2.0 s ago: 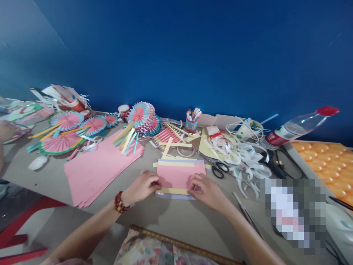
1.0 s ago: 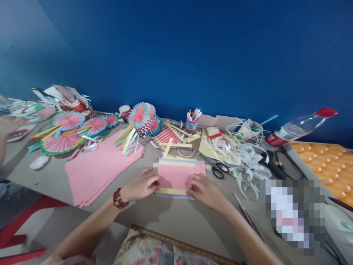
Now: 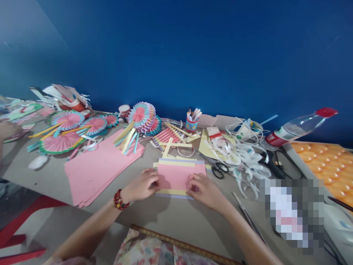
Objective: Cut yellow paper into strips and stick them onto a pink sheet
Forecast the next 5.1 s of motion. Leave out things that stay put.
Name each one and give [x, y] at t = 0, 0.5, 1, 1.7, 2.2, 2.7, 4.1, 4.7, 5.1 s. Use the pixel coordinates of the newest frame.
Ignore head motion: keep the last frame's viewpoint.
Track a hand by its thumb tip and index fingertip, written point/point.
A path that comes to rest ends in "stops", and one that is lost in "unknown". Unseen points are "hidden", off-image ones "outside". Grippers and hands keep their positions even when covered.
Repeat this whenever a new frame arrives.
right hand: [188, 190]/[191, 192] [188, 190]/[191, 192] [188, 190]/[191, 192] [189, 191]/[191, 191] [189, 191]/[191, 191] [188, 191]/[191, 191] [190, 191]/[194, 191] [191, 190]/[195, 191] [199, 189]/[196, 191]

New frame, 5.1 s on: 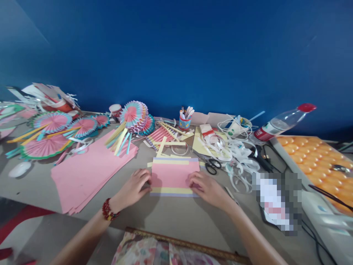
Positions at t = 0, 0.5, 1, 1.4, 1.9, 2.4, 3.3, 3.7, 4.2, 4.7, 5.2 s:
pink sheet with yellow and lavender borders: [174, 177] [175, 177] [176, 177] [177, 175] [176, 171] [173, 168] [174, 175] stops
left hand: [152, 186]/[151, 186] [147, 204]/[156, 190] [151, 215]/[158, 193] [157, 195]/[161, 187] [180, 201]/[181, 184] [171, 175]/[174, 179] [182, 194]/[183, 196] [193, 191]/[192, 190] [192, 191]/[190, 190] [191, 190]/[190, 190] [188, 191]/[187, 191]
right hand: [194, 186]/[191, 189] [197, 201]/[189, 192] [196, 206]/[189, 192] [206, 195]/[197, 179] [199, 192]/[199, 176] [201, 188]/[200, 176] [202, 193]/[194, 190] [203, 196]/[194, 187] [203, 195]/[194, 189] stops

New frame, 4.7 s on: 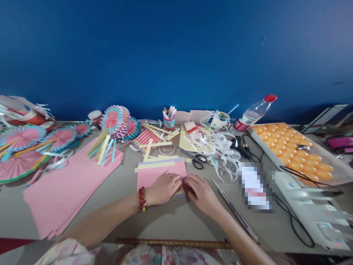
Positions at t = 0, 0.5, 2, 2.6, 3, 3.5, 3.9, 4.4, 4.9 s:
left hand: [181, 188]/[180, 188] [178, 189]/[177, 189] [178, 195]/[177, 191] [175, 195]/[178, 192] [176, 195]/[178, 193] [177, 193]/[178, 193] [178, 197]/[179, 192] [178, 194]/[179, 191] [176, 191]/[178, 191]
right hand: [192, 190]/[184, 187] [190, 189]/[183, 186] [189, 188]/[184, 187] [188, 186]/[184, 187] [189, 188]/[183, 187] [188, 200]/[181, 199] stops

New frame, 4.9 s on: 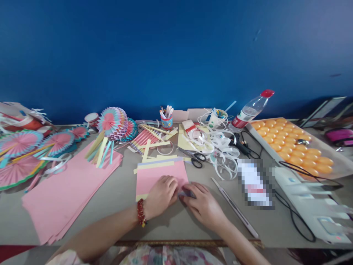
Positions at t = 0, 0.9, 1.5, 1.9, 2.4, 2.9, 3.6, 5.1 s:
left hand: [176, 190]/[178, 191] [172, 189]/[175, 192] [171, 190]/[174, 192] [171, 190]/[174, 193] [171, 191]/[175, 193] [170, 192]/[175, 194] [174, 193]/[180, 195] [173, 205]/[183, 200]
right hand: [188, 199]/[183, 201] [188, 200]/[181, 200] [191, 194]/[186, 187] [190, 186]/[187, 176] [192, 188]/[187, 177] [191, 188]/[187, 178] [191, 187]/[188, 178] [191, 185]/[187, 171]

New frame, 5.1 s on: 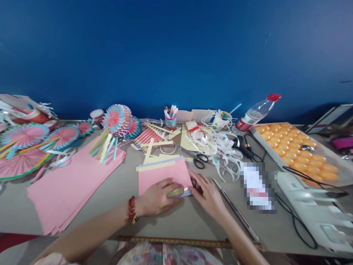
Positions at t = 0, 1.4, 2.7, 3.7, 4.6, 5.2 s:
pink sheet with yellow and lavender borders: [164, 176] [166, 179] [164, 180] [161, 184] [163, 182] [159, 194]
yellow paper strip: [149, 150] [149, 150] [149, 150] [163, 145] [179, 184] [183, 186]
left hand: [174, 204]/[184, 200] [162, 226]/[173, 193] [155, 200]/[160, 182] [141, 179]/[140, 164] [176, 183]/[173, 188] [168, 201]/[175, 187]
right hand: [192, 185]/[189, 171] [189, 199]/[180, 191] [168, 151]/[164, 146] [178, 145]/[171, 145] [186, 184]/[183, 188] [191, 183]/[194, 186]

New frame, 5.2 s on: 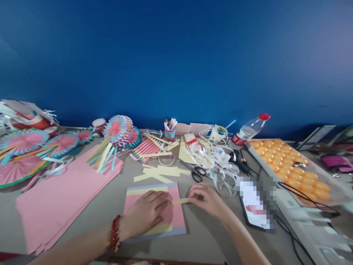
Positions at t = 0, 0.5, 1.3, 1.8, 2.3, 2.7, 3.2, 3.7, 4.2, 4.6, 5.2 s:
yellow paper strip: [180, 201] [180, 200] [175, 190] [175, 188] [175, 188] [175, 188] [175, 188] [175, 188] [176, 188] [181, 188] [182, 187]
left hand: [164, 217]/[172, 201] [163, 217]/[171, 203] [164, 218]/[170, 201] [164, 218]/[169, 200] [164, 219]/[170, 200] [164, 219]/[170, 200] [165, 218]/[170, 199] [165, 218]/[170, 199] [169, 221]/[172, 195] [169, 212]/[178, 194] [175, 206]/[180, 194]
right hand: [189, 197]/[192, 201] [191, 198]/[189, 203] [182, 189]/[186, 195] [182, 187]/[186, 193] [182, 187]/[186, 192] [183, 187]/[186, 192] [184, 187]/[186, 191] [184, 187]/[186, 191] [184, 187]/[187, 189] [191, 188]/[193, 190] [190, 188]/[194, 193]

